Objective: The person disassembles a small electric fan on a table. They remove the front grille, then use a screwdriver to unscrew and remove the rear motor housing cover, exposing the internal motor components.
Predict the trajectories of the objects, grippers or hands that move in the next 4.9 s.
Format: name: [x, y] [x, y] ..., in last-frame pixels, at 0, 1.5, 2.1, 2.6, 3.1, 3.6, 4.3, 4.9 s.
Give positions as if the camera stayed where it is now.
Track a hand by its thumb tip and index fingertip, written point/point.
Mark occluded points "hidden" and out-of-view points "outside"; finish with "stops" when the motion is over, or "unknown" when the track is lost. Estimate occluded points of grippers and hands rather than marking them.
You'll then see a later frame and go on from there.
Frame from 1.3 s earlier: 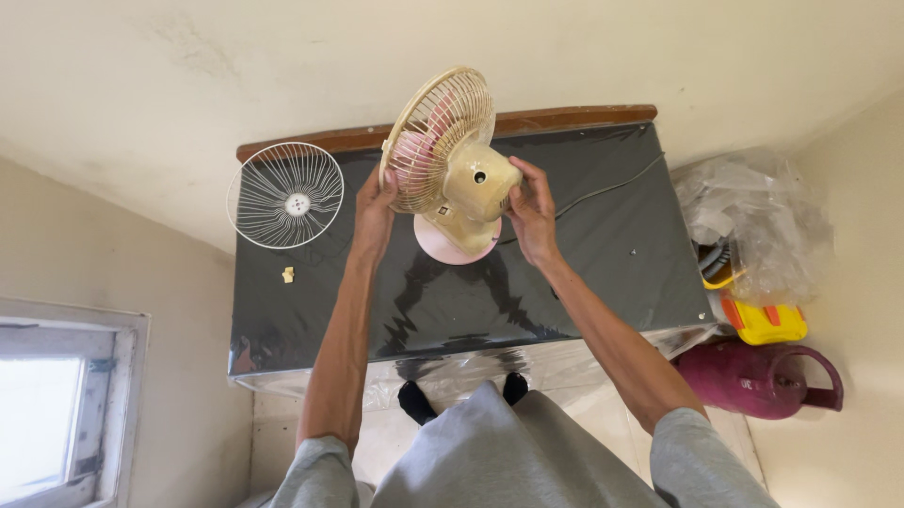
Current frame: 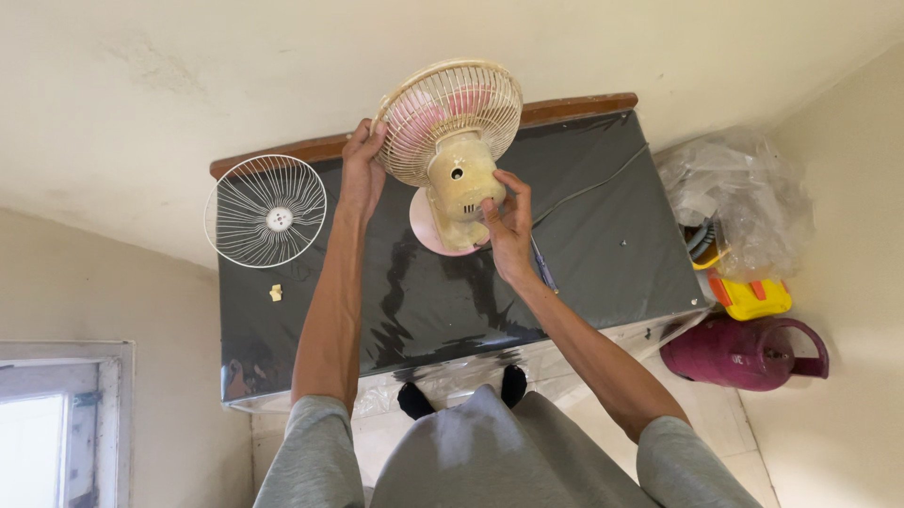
blue-handled screwdriver: [542, 265] [542, 265] [542, 265] [542, 265] [546, 254] [558, 266] [541, 246] [544, 249]
left hand: [377, 122]/[388, 129] [435, 198]/[428, 173] [438, 206]/[430, 177] [427, 224]/[431, 210] [433, 242]/[440, 235] [437, 231]/[425, 204] [465, 229]/[489, 163] [457, 228]/[477, 154]
right hand: [484, 202]/[496, 175] [489, 195]/[485, 165] [496, 201]/[490, 171] [543, 245]/[548, 228] [541, 269]/[552, 256] [554, 273]/[563, 265] [535, 248]/[543, 238] [539, 256]/[547, 247]

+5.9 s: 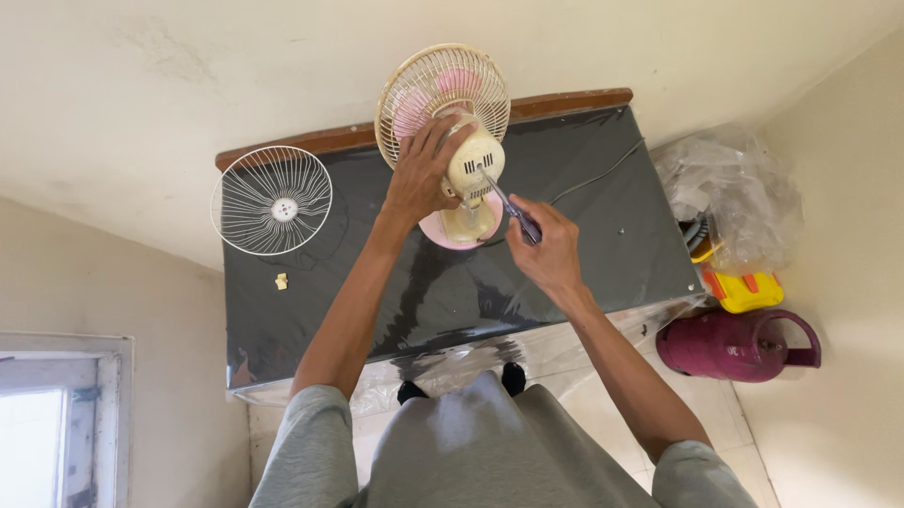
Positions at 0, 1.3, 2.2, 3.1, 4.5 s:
blue-handled screwdriver: [513, 209] [492, 182] [486, 176] [485, 173] [485, 181]
left hand: [453, 209]/[471, 127] [453, 207]/[467, 126] [455, 205]/[466, 125] [455, 205]/[453, 126] [450, 207]/[454, 129]
right hand: [512, 220]/[513, 195] [496, 184]/[501, 194] [490, 184]/[511, 198] [483, 192]/[503, 194] [481, 190]/[502, 196]

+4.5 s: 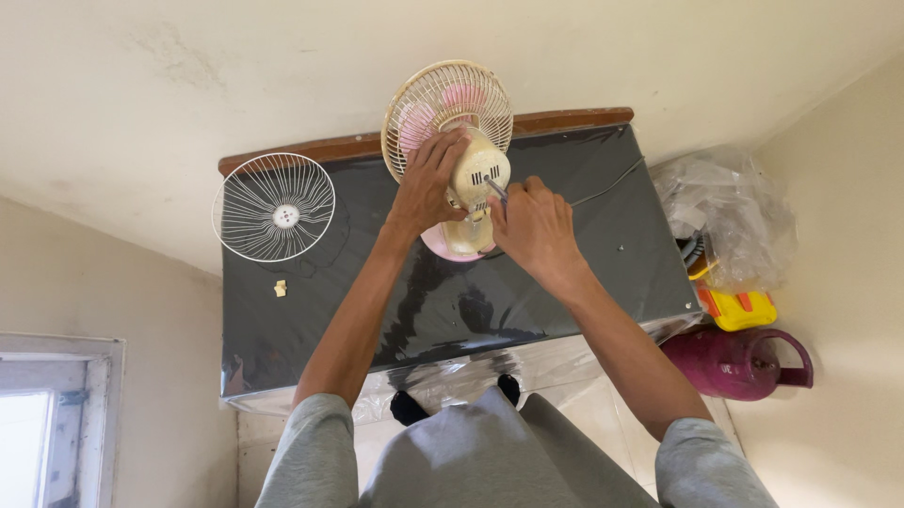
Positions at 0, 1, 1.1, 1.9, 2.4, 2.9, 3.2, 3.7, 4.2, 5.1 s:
right hand: [494, 201]/[514, 207] [493, 207]/[502, 197] [489, 201]/[503, 193] [492, 195]/[502, 191] [495, 200]/[514, 200] [499, 203]/[515, 202] [498, 200]/[517, 201] [501, 194]/[519, 205] [503, 189]/[521, 208] [496, 199]/[516, 199]

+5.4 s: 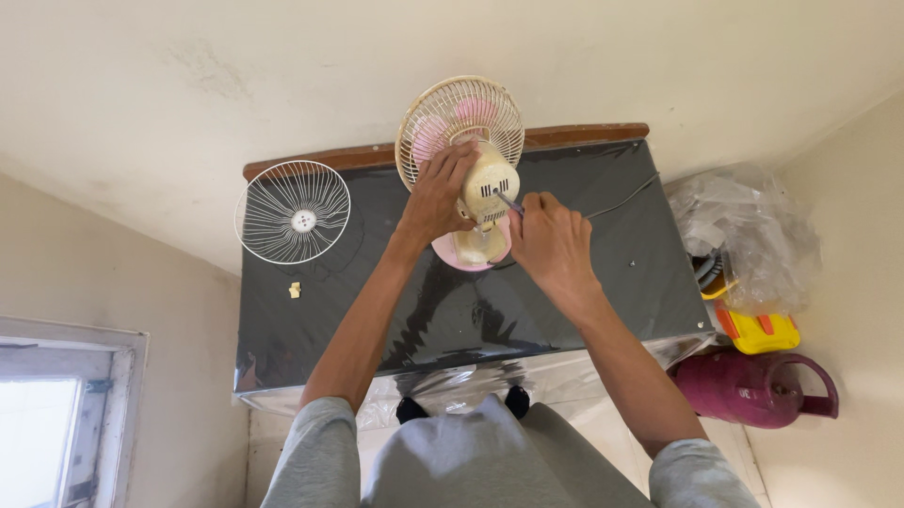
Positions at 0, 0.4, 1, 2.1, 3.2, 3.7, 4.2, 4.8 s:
cream plastic motor cover: [490, 183] [492, 185] [492, 185] [492, 187] [488, 193] [487, 191] [485, 205] [485, 240]
blue-handled screwdriver: [513, 205] [516, 205] [515, 205] [572, 218] [553, 273] [533, 270] stops
left hand: [470, 227]/[477, 155] [470, 228]/[477, 155] [473, 229]/[479, 156] [474, 231]/[479, 156] [472, 234]/[476, 161] [475, 239]/[476, 161] [462, 239]/[472, 175] [453, 237]/[451, 226]
right hand: [510, 211]/[529, 216] [514, 213]/[531, 214] [520, 217]/[532, 217] [572, 227]/[578, 219] [552, 289]/[566, 281] [531, 208]/[530, 190] [515, 211]/[514, 192] [509, 238]/[518, 224]

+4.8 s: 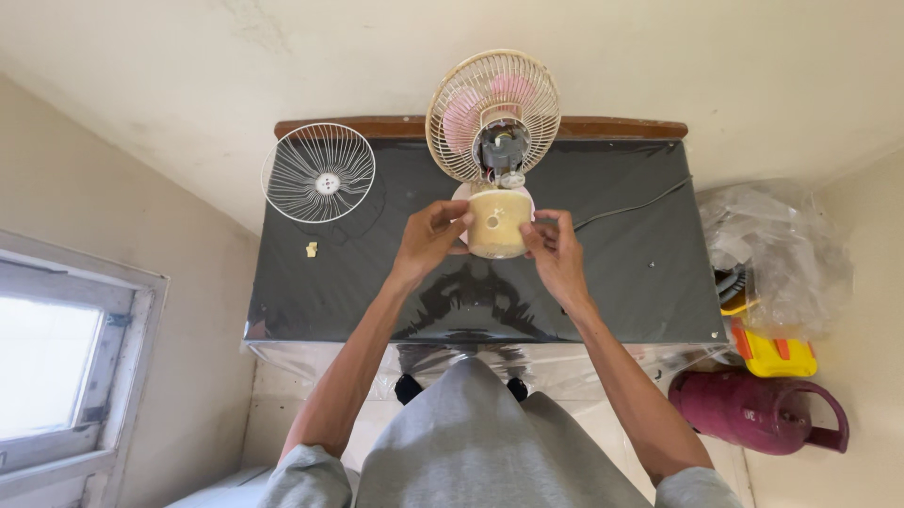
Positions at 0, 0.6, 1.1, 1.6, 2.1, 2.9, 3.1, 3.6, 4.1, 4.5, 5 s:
cream plastic motor cover: [499, 224] [448, 228] [415, 217] [383, 204] [388, 189] [388, 176] [390, 177] [391, 173] stops
left hand: [467, 218]/[467, 206] [438, 254]/[410, 202] [405, 251]/[369, 198] [368, 238]/[336, 185] [360, 217]/[340, 164] [369, 199]/[345, 148] [370, 203]/[348, 151] [377, 203]/[350, 147] [377, 196]/[350, 150] [372, 196]/[346, 150] [349, 207]/[349, 160]
right hand: [524, 226]/[535, 213] [463, 256]/[471, 196] [430, 247]/[432, 184] [392, 230]/[391, 172] [391, 213]/[397, 160] [383, 203]/[393, 145] [384, 204]/[396, 148] [381, 201]/[398, 147] [384, 198]/[403, 144] [383, 198]/[403, 144] [397, 202]/[402, 152]

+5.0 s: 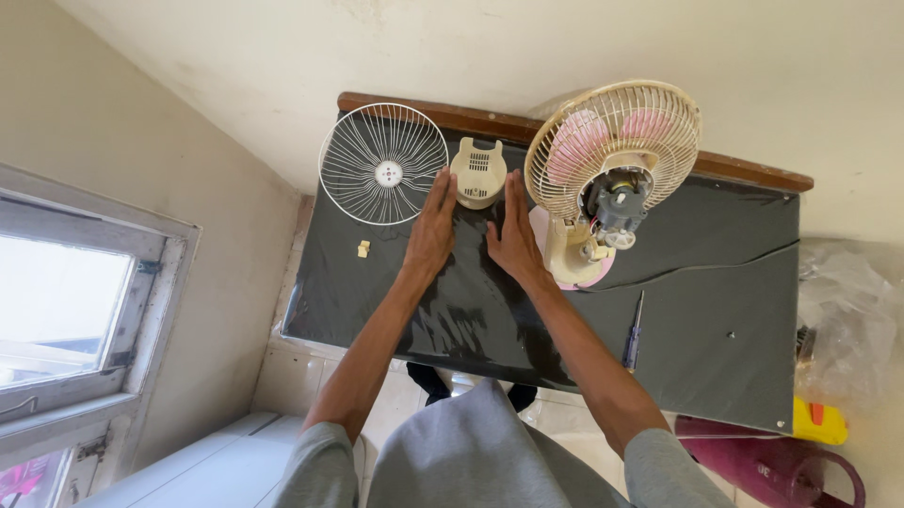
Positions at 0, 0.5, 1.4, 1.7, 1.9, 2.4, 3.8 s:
left hand: [438, 222]/[452, 174] [469, 262]/[471, 233] [550, 315]/[556, 286] [555, 316]/[561, 287] [556, 317]/[564, 288] [563, 318]/[569, 289] [612, 249]/[591, 203]
right hand: [490, 225]/[513, 175] [521, 280]/[529, 245] [640, 346]/[656, 317] [647, 346]/[662, 318] [648, 345]/[664, 318] [650, 349]/[668, 322] [666, 298]/[689, 268]

